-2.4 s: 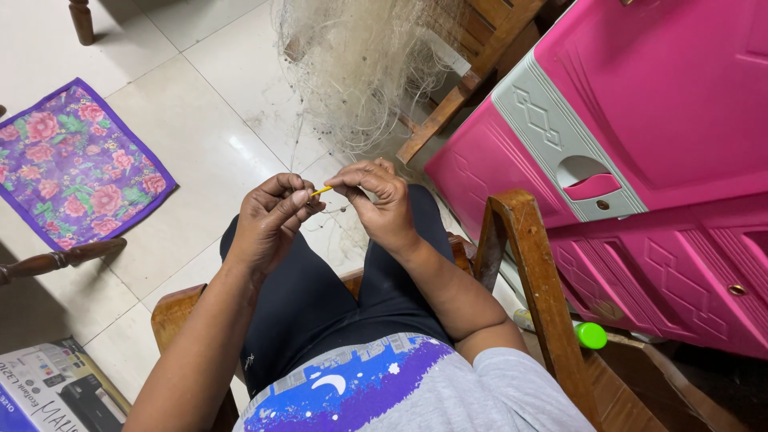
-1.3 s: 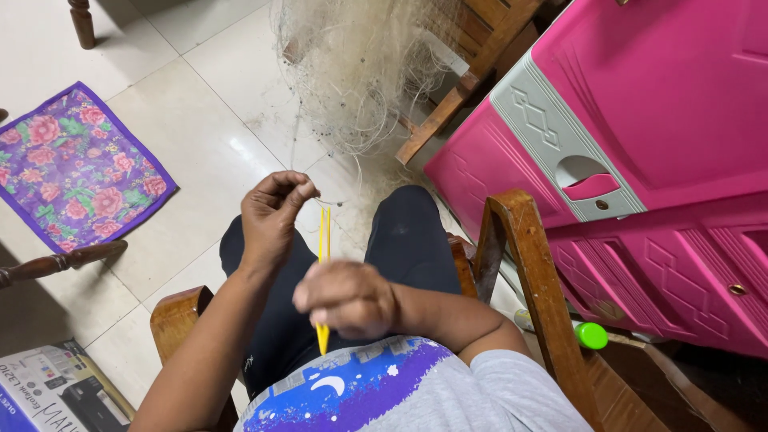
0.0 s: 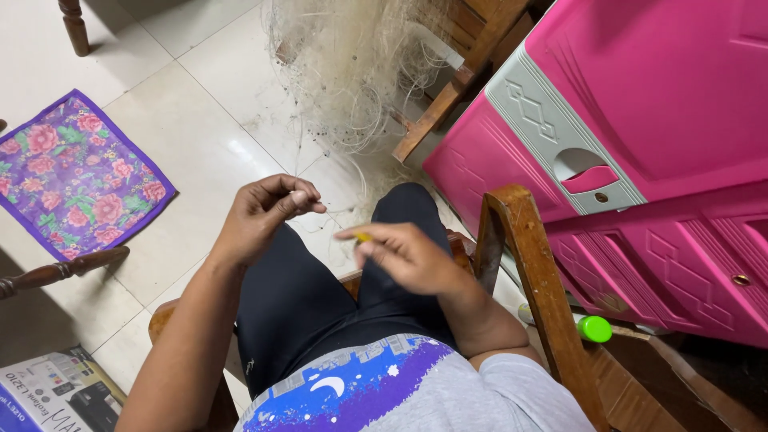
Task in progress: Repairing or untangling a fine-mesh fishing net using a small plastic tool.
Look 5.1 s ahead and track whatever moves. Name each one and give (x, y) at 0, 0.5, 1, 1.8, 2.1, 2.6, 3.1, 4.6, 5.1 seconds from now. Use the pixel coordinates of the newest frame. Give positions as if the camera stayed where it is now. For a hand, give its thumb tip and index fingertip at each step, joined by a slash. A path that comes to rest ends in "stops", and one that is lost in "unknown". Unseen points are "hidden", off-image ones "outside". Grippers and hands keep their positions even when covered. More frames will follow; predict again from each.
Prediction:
yellow plastic netting needle: (362, 238) (337, 220) (354, 227) (390, 173) (413, 190) (314, 180) (316, 188) (340, 237) (308, 274)
left hand: (308, 193)/(313, 194) (310, 201)/(289, 195) (287, 191)/(275, 185) (277, 184)/(264, 183) (280, 198)/(268, 191) (287, 206)/(274, 202) (299, 220)/(294, 213) (299, 227)/(295, 211) (315, 242)/(304, 209)
right hand: (362, 245)/(339, 231) (342, 222)/(346, 190) (350, 195)/(342, 189) (438, 173)/(438, 168) (452, 173)/(446, 166) (318, 181)/(306, 164) (321, 188)/(319, 181) (338, 241)/(325, 238) (316, 271)/(293, 268)

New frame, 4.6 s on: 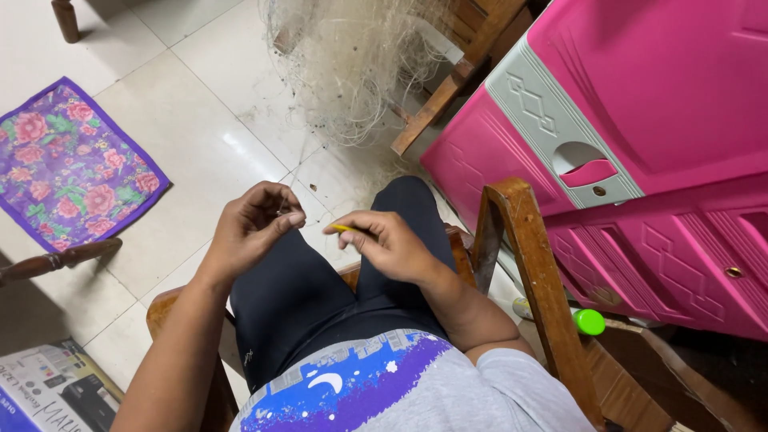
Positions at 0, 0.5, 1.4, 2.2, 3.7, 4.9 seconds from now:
yellow plastic netting needle: (342, 228) (310, 264) (307, 209) (321, 269) (365, 210) (312, 189)
left hand: (299, 218)/(296, 202) (316, 233)/(304, 200) (293, 209)/(286, 191) (308, 198)/(295, 190) (319, 208)/(311, 197) (283, 189)/(288, 188)
right hand: (340, 231)/(326, 229) (318, 261)/(295, 259) (307, 203)/(306, 203) (316, 326)/(308, 324) (336, 216)/(331, 211) (322, 186)/(324, 182)

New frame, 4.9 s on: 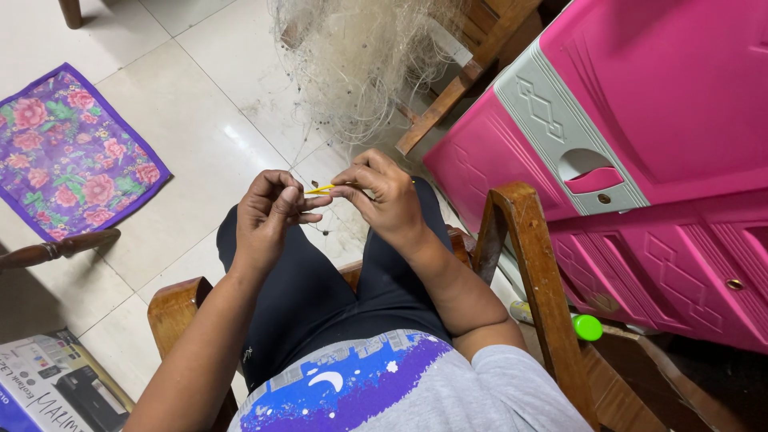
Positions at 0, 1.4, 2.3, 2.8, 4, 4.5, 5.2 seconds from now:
yellow plastic netting needle: (322, 190) (358, 222) (353, 243) (311, 204) (333, 232) (355, 253) (363, 268)
left hand: (292, 188)/(296, 187) (299, 187)/(304, 184) (311, 204)/(281, 193) (305, 196)/(291, 193) (308, 193)/(301, 193) (303, 194)/(298, 189) (298, 188)/(295, 189)
right hand: (331, 186)/(333, 183) (352, 221)/(346, 215) (332, 224)/(325, 200) (310, 209)/(313, 197) (339, 264)/(344, 264) (365, 300)/(372, 301) (359, 269)/(360, 270)

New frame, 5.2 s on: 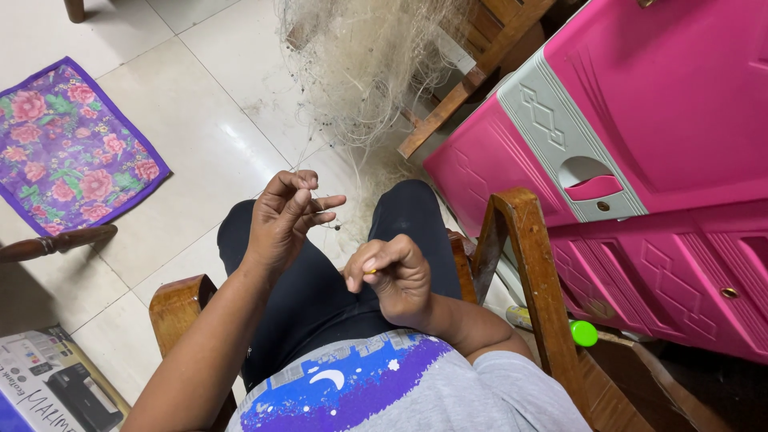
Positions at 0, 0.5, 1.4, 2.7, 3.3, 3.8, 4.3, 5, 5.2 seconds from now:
yellow plastic netting needle: (372, 271) (445, 236) (405, 197) (467, 155) (434, 152) (446, 148) (455, 145) stops
translucent fine-mesh fishing net: (365, 66) (364, 66) (397, 23) (400, 37) (402, 56) (400, 60) stops
left hand: (307, 190)/(303, 191) (301, 187)/(303, 187) (377, 157)/(388, 124) (334, 129)/(347, 120) (388, 151)/(396, 144) (376, 148)/(386, 142) (367, 144)/(379, 138) (369, 155)/(364, 140) (367, 153)/(362, 141)
right hand: (368, 273)/(369, 273) (477, 225)/(482, 225) (393, 153)/(392, 154) (474, 102)/(474, 111) (398, 167)/(405, 147) (424, 149)/(433, 152) (428, 143)/(438, 144) (433, 142)/(442, 145) (434, 141)/(444, 146)

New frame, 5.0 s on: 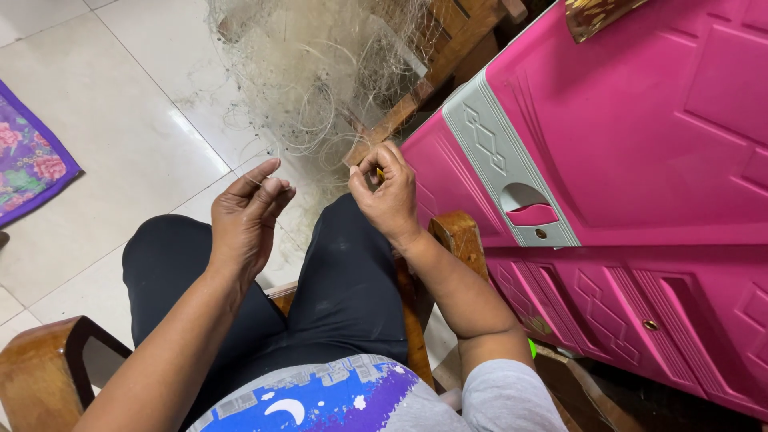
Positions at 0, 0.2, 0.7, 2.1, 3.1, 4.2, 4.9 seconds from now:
yellow plastic netting needle: (379, 174) (379, 175) (380, 174) (374, 188) (374, 191) (362, 188) (367, 189)
left hand: (278, 182)/(275, 163) (277, 179)/(275, 163) (258, 169)/(264, 159) (266, 180)/(271, 184) (274, 186)/(281, 194) (275, 184)/(278, 185) (246, 181)/(249, 183)
right hand: (354, 170)/(364, 175) (356, 169)/(365, 176) (353, 168)/(364, 173) (337, 174)/(343, 167) (343, 168)/(340, 158) (329, 198)/(324, 165) (326, 197)/(326, 167)

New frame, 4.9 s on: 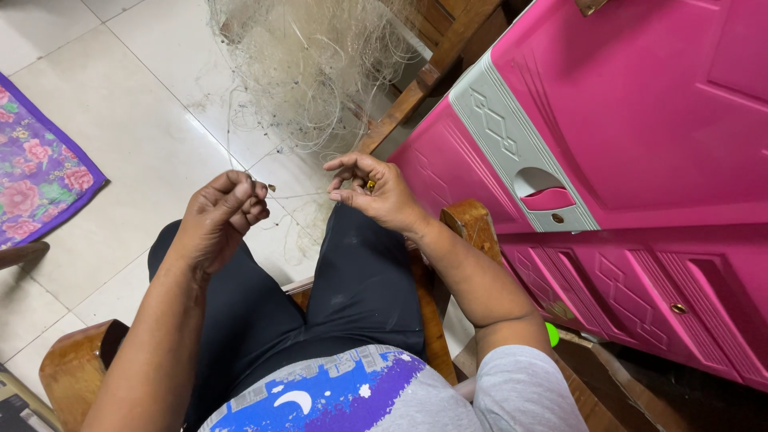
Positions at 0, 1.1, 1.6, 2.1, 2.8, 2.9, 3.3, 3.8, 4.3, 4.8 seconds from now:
yellow plastic netting needle: (370, 185) (349, 213) (349, 216) (344, 233) (330, 279) (324, 293) (292, 316) (274, 302) (280, 259) (256, 228)
translucent fine-mesh fishing net: (310, 70) (311, 78) (311, 81) (302, 74) (290, 86) (289, 88) (282, 94) (278, 93) (278, 81) (283, 75)
left hand: (249, 185)/(253, 187) (248, 202)/(254, 213) (245, 204)/(250, 215) (221, 204)/(228, 211) (252, 239)/(255, 219) (251, 234)/(255, 230) (249, 236)/(249, 236) (239, 229)/(225, 224) (229, 220)/(215, 215) (196, 207)/(186, 203)
right hand: (329, 196)/(327, 166) (313, 213)/(310, 211) (310, 216)/(307, 210) (302, 233)/(297, 219) (291, 269)/(283, 250) (287, 282)/(278, 263) (273, 315)/(250, 278) (253, 277)/(265, 232) (272, 218)/(266, 214) (283, 212)/(288, 204)

